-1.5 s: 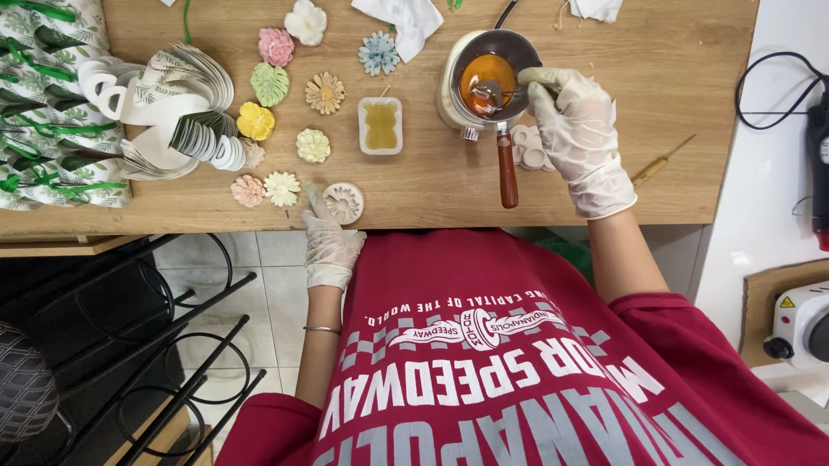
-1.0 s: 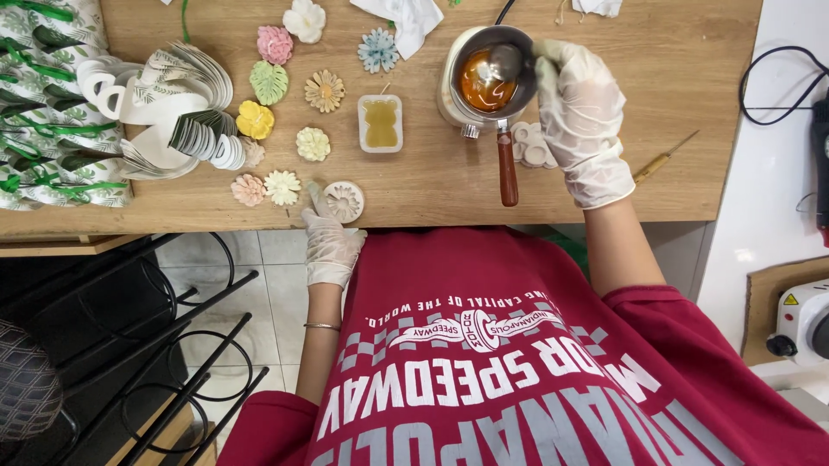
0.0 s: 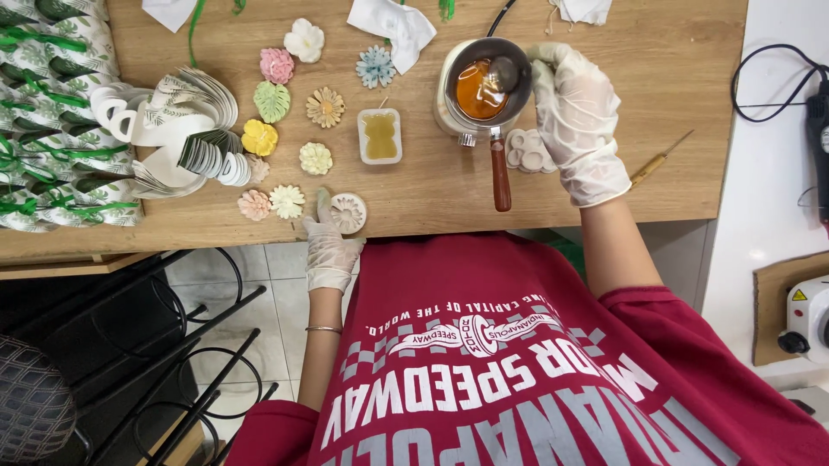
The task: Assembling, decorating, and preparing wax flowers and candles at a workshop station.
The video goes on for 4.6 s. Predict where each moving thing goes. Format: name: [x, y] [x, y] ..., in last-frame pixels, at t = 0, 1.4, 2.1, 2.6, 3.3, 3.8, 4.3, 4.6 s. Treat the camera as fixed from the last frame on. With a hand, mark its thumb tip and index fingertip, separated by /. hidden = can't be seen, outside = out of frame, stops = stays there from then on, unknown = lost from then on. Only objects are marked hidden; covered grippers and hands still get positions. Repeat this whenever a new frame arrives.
small metal wire-handled spoon: [514, 70] [509, 88] [511, 51] [511, 51] [511, 51] [511, 51] [489, 78] [513, 71]
round white silicone flower mold: [346, 214] [449, 171] [431, 158] stops
left hand: [364, 242]/[314, 188] [459, 201]/[429, 139] [422, 148]/[403, 114] [436, 144]/[419, 115] [440, 152]/[422, 133] [498, 152]/[467, 122] [503, 148]/[511, 162] [479, 168]/[477, 167]
right hand: [530, 69]/[524, 57] [532, 69]/[533, 63] [698, 58]/[672, 66] unknown

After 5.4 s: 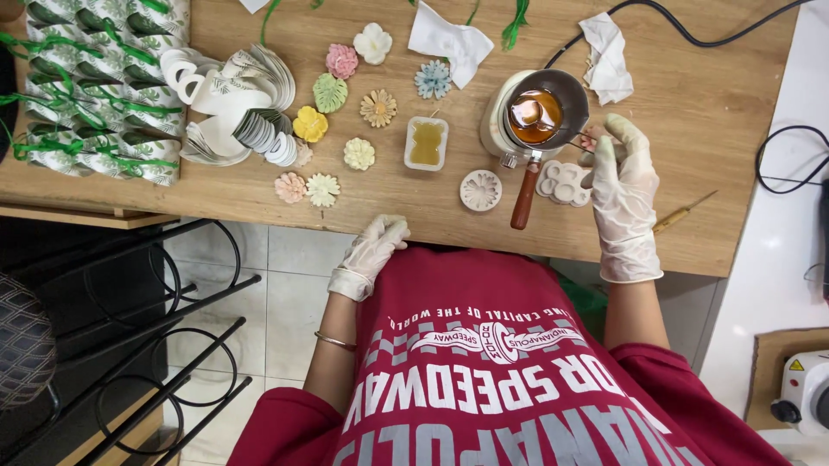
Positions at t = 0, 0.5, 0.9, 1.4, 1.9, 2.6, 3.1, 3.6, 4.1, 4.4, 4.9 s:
small metal wire-handled spoon: [557, 127] [558, 124] [558, 124] [555, 118] [560, 114] [571, 120] [580, 123] [583, 120] [541, 164] [503, 187] [495, 213]
left hand: [402, 223]/[403, 224] [363, 222]/[364, 223] [366, 222]/[366, 224] [381, 224]/[381, 221] [378, 230]/[378, 228] [441, 231]/[427, 187] [489, 201]/[493, 154] [473, 226]/[475, 160] [405, 234]/[397, 205] [378, 236]/[373, 211] [355, 238]/[352, 217]
right hand: [599, 140]/[608, 119] [640, 157]/[648, 141] [611, 152]/[639, 129] [585, 126]/[595, 115] [592, 119]/[584, 106] [622, 124]/[608, 118] [637, 127]/[618, 120] [642, 128]/[624, 121] [605, 177]/[588, 165] [556, 206]/[541, 193] [532, 235]/[526, 223]

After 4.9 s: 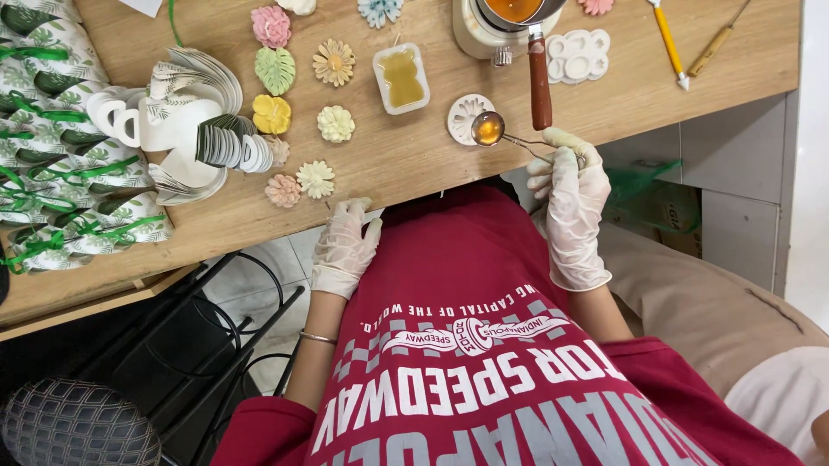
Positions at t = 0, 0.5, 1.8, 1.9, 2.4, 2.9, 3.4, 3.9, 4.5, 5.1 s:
small metal wire-handled spoon: [513, 138] [504, 134] [501, 130] [500, 132] [497, 144] [527, 83] outside [575, 15] stops
round white silicone flower mold: [469, 119] [469, 119] [469, 119] [469, 119] [469, 119] [469, 119] [469, 119] [469, 119] [469, 119] [484, 135]
yellow sculpting tool with white tips: [668, 38] [668, 38] [668, 38] [668, 38] [668, 38] [668, 38] [668, 38] [673, 28] [588, 106] [528, 129]
left hand: [377, 221]/[366, 201] [366, 228]/[356, 209] [373, 227]/[360, 209] [382, 223]/[366, 197] [460, 183]/[444, 118] [461, 181]/[437, 144] [453, 184]/[434, 166] [461, 181]/[440, 165] [477, 174]/[447, 133] [487, 175]/[459, 125]
right hand: [564, 148]/[552, 136] [543, 146]/[534, 137] [528, 148]/[522, 134] [535, 147]/[529, 136] [549, 154]/[536, 143] [608, 94]/[587, 83] outside [677, 39]/[696, 34] [574, 112]/[576, 96] [521, 138]/[512, 127]

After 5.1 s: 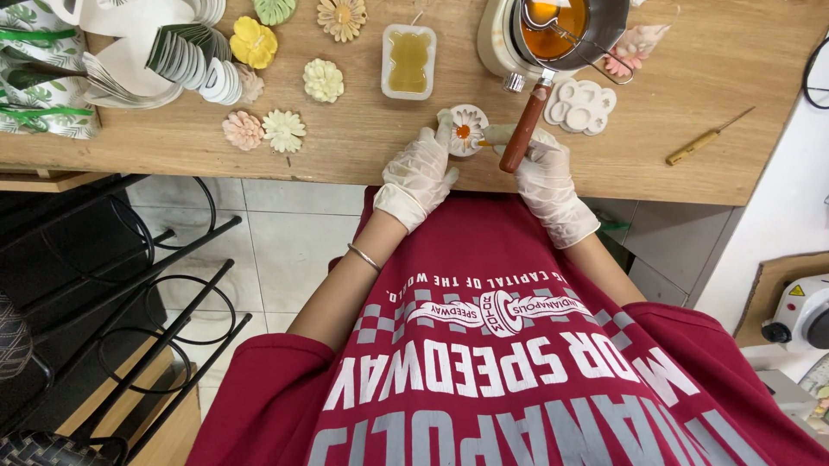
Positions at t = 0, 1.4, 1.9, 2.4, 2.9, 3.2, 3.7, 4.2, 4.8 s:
round white silicone flower mold: [464, 131] [473, 133] [477, 128] [478, 133] [478, 133] [478, 133] [478, 131] [476, 133] [482, 127]
yellow sculpting tool with white tips: [508, 142] [552, 140] [553, 145] [545, 136] [528, 131] [533, 130] [526, 132] [518, 135] [562, 143]
left hand: [454, 174]/[442, 112] [468, 160]/[462, 131] [479, 155]/[472, 148] [440, 154]/[440, 152] [448, 155]/[443, 150] [459, 159]/[455, 154] [461, 159]/[454, 153] [460, 158]/[454, 151] [489, 156]/[483, 151]
right hand: [498, 150]/[493, 135] [541, 136]/[537, 126] [549, 140]/[542, 134] [529, 135]/[530, 124] [518, 133]/[512, 127] [524, 127]/[522, 119] [515, 128]/[507, 124] [504, 138]/[510, 128] [560, 134]/[555, 129]

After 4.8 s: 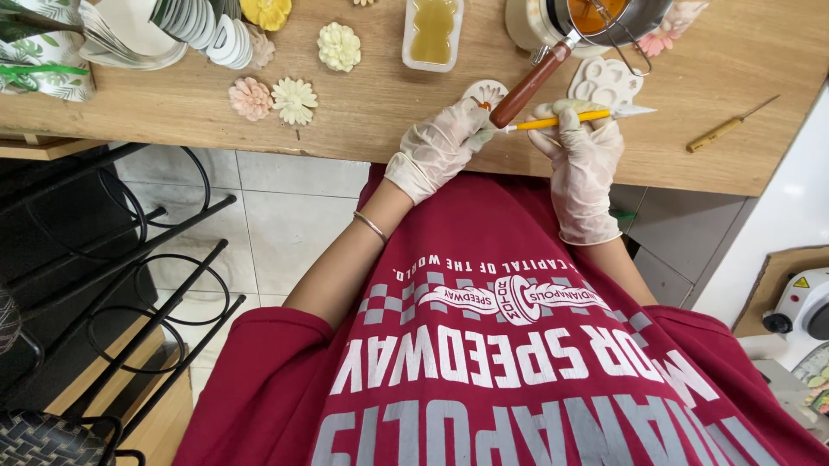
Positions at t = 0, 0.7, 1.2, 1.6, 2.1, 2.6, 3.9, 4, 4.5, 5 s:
yellow sculpting tool with white tips: [570, 119] [541, 100] [507, 93] [511, 98] [508, 105] [510, 114] [558, 114] [560, 113] [540, 110] [524, 112]
left hand: [492, 132]/[486, 127] [468, 130]/[461, 125] [466, 132]/[461, 123] [465, 130]/[462, 125] [466, 132]/[462, 125] [466, 134]/[461, 126] [481, 143]/[476, 131] [478, 141]/[477, 131] [450, 135]/[447, 133] [443, 132]/[440, 129]
right hand: [568, 110]/[562, 104] [527, 102]/[524, 107] [498, 104]/[495, 74] [512, 103]/[505, 96] [508, 105]/[501, 107] [506, 115]/[504, 113] [569, 103]/[551, 106] [571, 102]/[553, 105] [535, 105]/[531, 103] [518, 111]/[518, 105]

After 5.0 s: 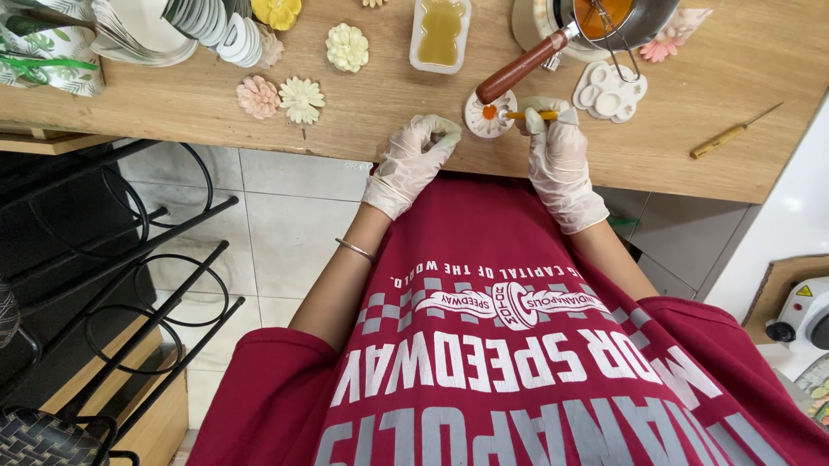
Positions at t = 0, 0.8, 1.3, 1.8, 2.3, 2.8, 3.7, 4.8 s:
yellow sculpting tool with white tips: [536, 115] [630, 154] [615, 120] [777, 58] [675, 76] [664, 73] [674, 67] [651, 67]
left hand: [456, 135]/[452, 131] [457, 101]/[522, 139] outside outside [627, 84]/outside [592, 112]/outside [624, 49]/outside outside
right hand: [531, 114]/[531, 108] [614, 134]/[628, 135] [602, 95]/[613, 73] [754, 44]/[742, 32] [637, 56]/[659, 12] [626, 52]/[643, 15] [640, 37]/[661, 2] [621, 46]/[637, 2]

